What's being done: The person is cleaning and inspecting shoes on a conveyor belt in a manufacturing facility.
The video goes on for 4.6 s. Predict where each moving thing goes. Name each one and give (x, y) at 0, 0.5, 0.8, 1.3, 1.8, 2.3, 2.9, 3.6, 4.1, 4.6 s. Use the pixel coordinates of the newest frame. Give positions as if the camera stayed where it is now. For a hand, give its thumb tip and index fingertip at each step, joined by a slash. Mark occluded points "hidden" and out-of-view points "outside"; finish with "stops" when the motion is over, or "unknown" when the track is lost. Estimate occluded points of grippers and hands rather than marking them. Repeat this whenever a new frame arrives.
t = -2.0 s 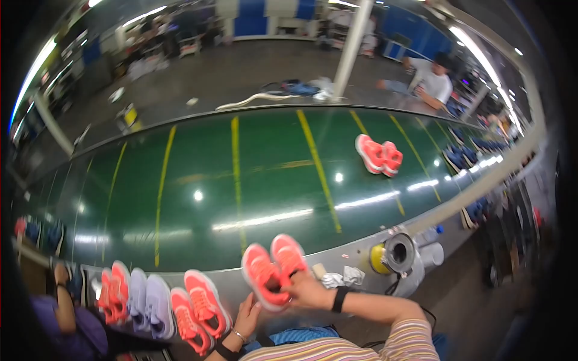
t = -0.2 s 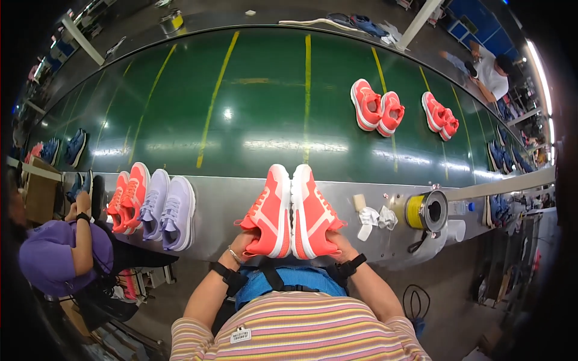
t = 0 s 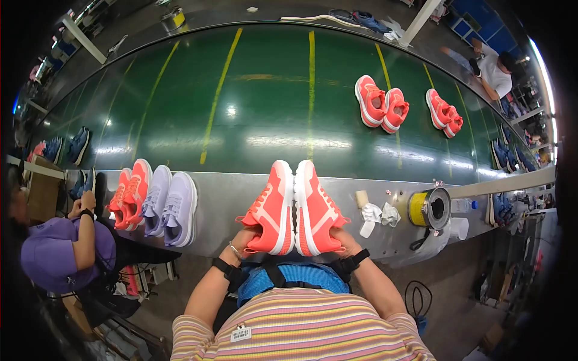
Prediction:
coral sneaker with white sole: (272, 210) (262, 212) (264, 208) (241, 215) (246, 212) stops
coral sneaker with white sole: (316, 210) (314, 212) (302, 203) (322, 213) (308, 248) (307, 255) (304, 256) (303, 257) (303, 256) (301, 250)
small white wiping cloth: (371, 213) (371, 213) (371, 213) (371, 213) (371, 213) (325, 220) (307, 226) (305, 210) (302, 209) (335, 216)
left hand: (263, 223)/(272, 219) (251, 230)/(254, 219) (262, 237)/(239, 208) (227, 240)/(223, 219) (291, 238)/(298, 237) (299, 245)/(296, 241) (297, 249)/(295, 244) (296, 249)/(295, 245) (294, 247)/(298, 246) (288, 244)/(299, 249)
right hand: (325, 226)/(318, 217) (324, 230)/(320, 215) (307, 231)/(325, 201) (330, 230)/(321, 223) (345, 240)/(348, 228) (330, 225)/(330, 222) (308, 228)/(309, 228) (308, 218)/(307, 217) (305, 218)/(304, 216) (334, 222)/(332, 217)

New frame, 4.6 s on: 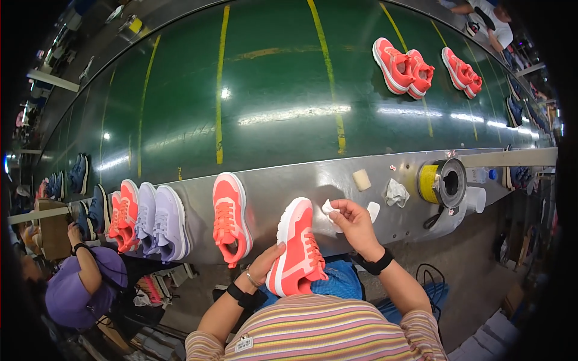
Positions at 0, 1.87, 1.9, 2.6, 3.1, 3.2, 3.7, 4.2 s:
coral sneaker with white sole: (296, 250) (312, 284) (312, 284) (309, 285) (289, 265) (284, 248) (298, 258) (304, 211)
small white wiping cloth: (330, 209) (345, 273) (346, 273) (350, 272) (372, 234) (362, 214) (316, 239) (364, 210)
left hand: (283, 244)/(298, 244) (329, 301)/(324, 266) (329, 301)/(324, 266) (326, 304)/(319, 267) (288, 265)/(294, 247) (273, 235)/(289, 231) (284, 236)/(295, 234) (296, 197)/(299, 198)
right hand: (330, 215)/(328, 209) (345, 280)/(345, 274) (345, 280)/(346, 274) (342, 282)/(345, 275) (364, 234)/(365, 230) (356, 214)/(356, 209) (316, 239)/(316, 235) (361, 204)/(361, 200)

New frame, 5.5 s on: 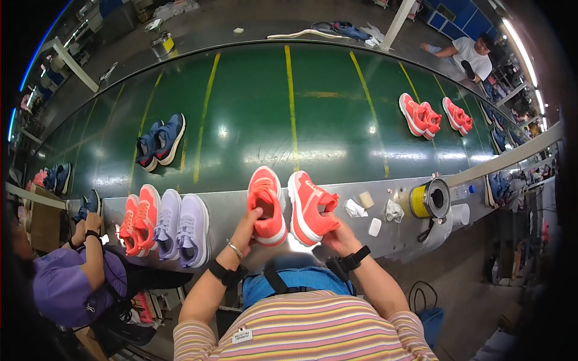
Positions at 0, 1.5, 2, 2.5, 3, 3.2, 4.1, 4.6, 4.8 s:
coral sneaker with white sole: (312, 209) (303, 227) (315, 224) (314, 223) (315, 223) (312, 223) (313, 217) hidden hidden
small white wiping cloth: (355, 209) (329, 207) (336, 223) (338, 221) (332, 213) (332, 219) (453, 224) (472, 204) (472, 205)
left hand: (259, 211)/(265, 207) (311, 220)/(298, 196) (318, 234)/(313, 213) (317, 233)/(312, 212) (316, 234)/(313, 213) (312, 231)/(308, 212) (313, 232)/(308, 206) (372, 190)/(380, 163) (390, 199)/(401, 181)
right hand: (323, 213)/(315, 208) (329, 212)/(329, 209) (329, 220)/(329, 219) (333, 221)/(331, 217) (326, 214)/(326, 211) (329, 219)/(328, 217) (452, 225)/(453, 222) (471, 205)/(472, 202) (467, 191)/(469, 188)

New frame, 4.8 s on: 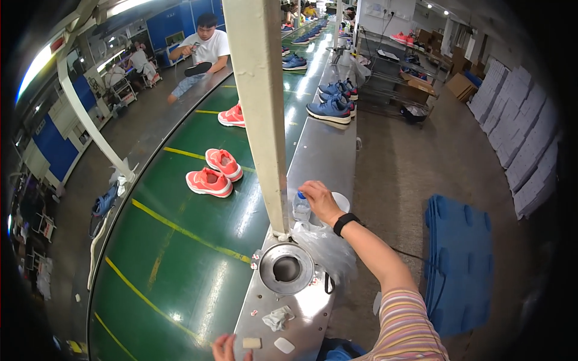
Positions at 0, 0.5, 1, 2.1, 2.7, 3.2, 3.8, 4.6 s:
small white wiping cloth: (328, 193) (330, 190) (332, 187) (278, 351) outside outside outside outside
clear plastic bottle with blue cap: (301, 207) (323, 170) (312, 166) hidden hidden hidden hidden hidden
left hand: (248, 354)/(233, 338) outside/(235, 353) outside outside outside stops
right hand: (305, 195)/(303, 189) (343, 166)/(347, 163) (338, 172)/(336, 172) (282, 346)/(273, 343) outside outside stops

